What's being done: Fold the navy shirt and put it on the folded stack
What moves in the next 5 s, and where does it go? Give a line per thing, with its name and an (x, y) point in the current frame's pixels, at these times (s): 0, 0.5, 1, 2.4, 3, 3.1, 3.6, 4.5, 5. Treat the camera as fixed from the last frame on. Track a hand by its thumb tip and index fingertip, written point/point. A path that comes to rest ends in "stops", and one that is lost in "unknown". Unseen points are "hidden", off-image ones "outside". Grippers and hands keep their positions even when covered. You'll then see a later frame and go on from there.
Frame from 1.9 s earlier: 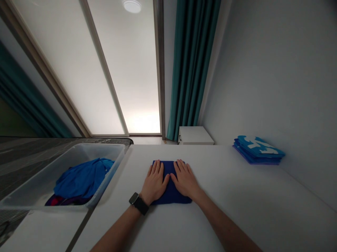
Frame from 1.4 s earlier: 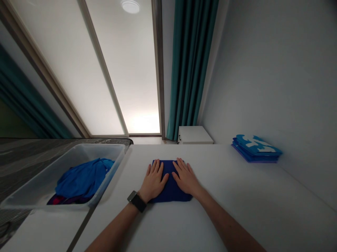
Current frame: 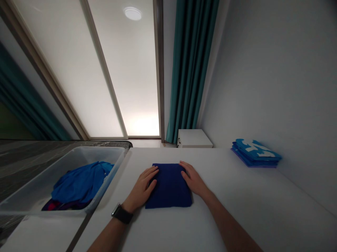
navy shirt: (169, 185) (170, 186) (161, 191) (165, 194) (168, 193) stops
left hand: (156, 179)/(160, 171) (168, 190)/(168, 176) (179, 185)/(175, 170) (172, 186)/(171, 171) (173, 198)/(166, 174) (174, 198)/(167, 174) (175, 197)/(168, 174) (175, 208)/(166, 177) (173, 209)/(166, 177)
right hand: (183, 171)/(178, 164) (183, 173)/(178, 171) (186, 220)/(174, 204) (189, 189)/(187, 177) (182, 189)/(183, 173) (182, 188)/(183, 172) (171, 182)/(173, 170) (171, 185)/(174, 170) (169, 194)/(173, 176)

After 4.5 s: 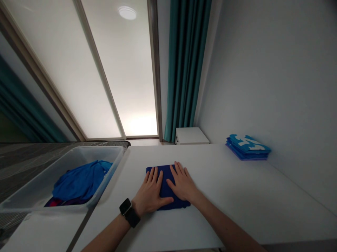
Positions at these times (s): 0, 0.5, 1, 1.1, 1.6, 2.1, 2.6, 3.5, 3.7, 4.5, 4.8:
navy shirt: (166, 187) (166, 187) (166, 187) (166, 187) (163, 186) (165, 184) (164, 181) (179, 174) (179, 173) (195, 170) (197, 172)
left hand: (172, 199)/(163, 172) (171, 200)/(163, 172) (161, 191)/(159, 172) (156, 185)/(153, 170) (153, 169)/(153, 168) (159, 167)/(159, 166) (156, 167)/(156, 164) (178, 159)/(177, 161) (176, 156)/(175, 159) (183, 155)/(184, 157) (182, 157)/(184, 158)
right hand: (168, 179)/(171, 165) (166, 187)/(170, 171) (166, 187)/(171, 171) (166, 187)/(171, 171) (167, 184)/(171, 171) (173, 172)/(169, 160) (176, 173)/(176, 171) (174, 158)/(174, 155) (186, 171)/(184, 170) (203, 154)/(199, 158) (204, 156)/(199, 158)

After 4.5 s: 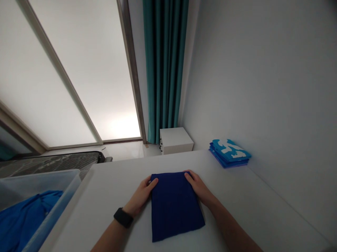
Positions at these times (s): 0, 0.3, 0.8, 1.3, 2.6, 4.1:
navy shirt: (175, 203) (176, 207) (177, 206) (182, 202) (228, 148) (225, 144)
left hand: (160, 179)/(163, 178) (159, 183)/(163, 180) (160, 183)/(164, 181) (165, 181)/(168, 179) (214, 135)/(216, 138) (215, 136)/(214, 137)
right hand: (185, 173)/(182, 174) (186, 176)/(182, 176) (186, 176)/(182, 176) (193, 174)/(187, 173) (227, 134)/(228, 134) (236, 139)/(234, 139)

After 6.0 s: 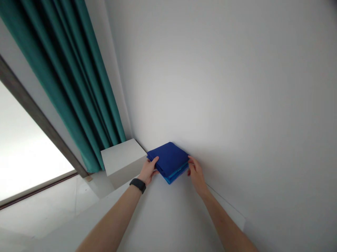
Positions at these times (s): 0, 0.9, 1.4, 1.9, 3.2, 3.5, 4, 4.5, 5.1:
left hand: (159, 156)/(158, 158) (158, 152)/(158, 156) (155, 151)/(153, 156) (156, 154)/(153, 155) (159, 160)/(153, 157) (155, 150)/(153, 153) (152, 152)/(151, 152) (169, 163)/(167, 154) (147, 158)/(152, 154)

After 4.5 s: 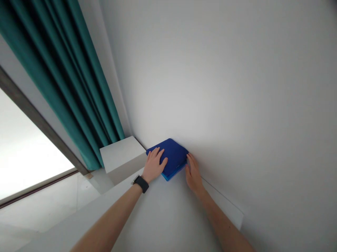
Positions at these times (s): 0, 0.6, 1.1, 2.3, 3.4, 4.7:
left hand: (167, 159)/(166, 151) (146, 155)/(151, 151) (152, 155)/(149, 150) (151, 148)/(150, 153) (166, 160)/(166, 152) (151, 197)/(154, 183)
right hand: (187, 165)/(187, 154) (172, 173)/(179, 160) (169, 177)/(173, 163) (167, 183)/(160, 171) (187, 170)/(189, 159) (184, 181)/(185, 169)

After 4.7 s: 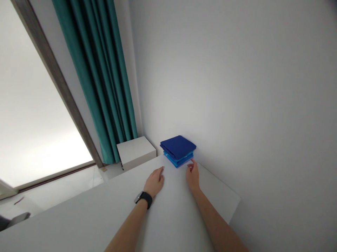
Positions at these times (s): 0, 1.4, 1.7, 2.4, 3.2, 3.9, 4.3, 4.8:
left hand: (161, 177)/(164, 168) (94, 219)/(100, 211) (75, 247)/(84, 238) outside/(80, 249) outside unknown
right hand: (189, 168)/(191, 159) (121, 202)/(123, 189) (103, 222)/(99, 217) (99, 232)/(94, 227) outside outside unknown

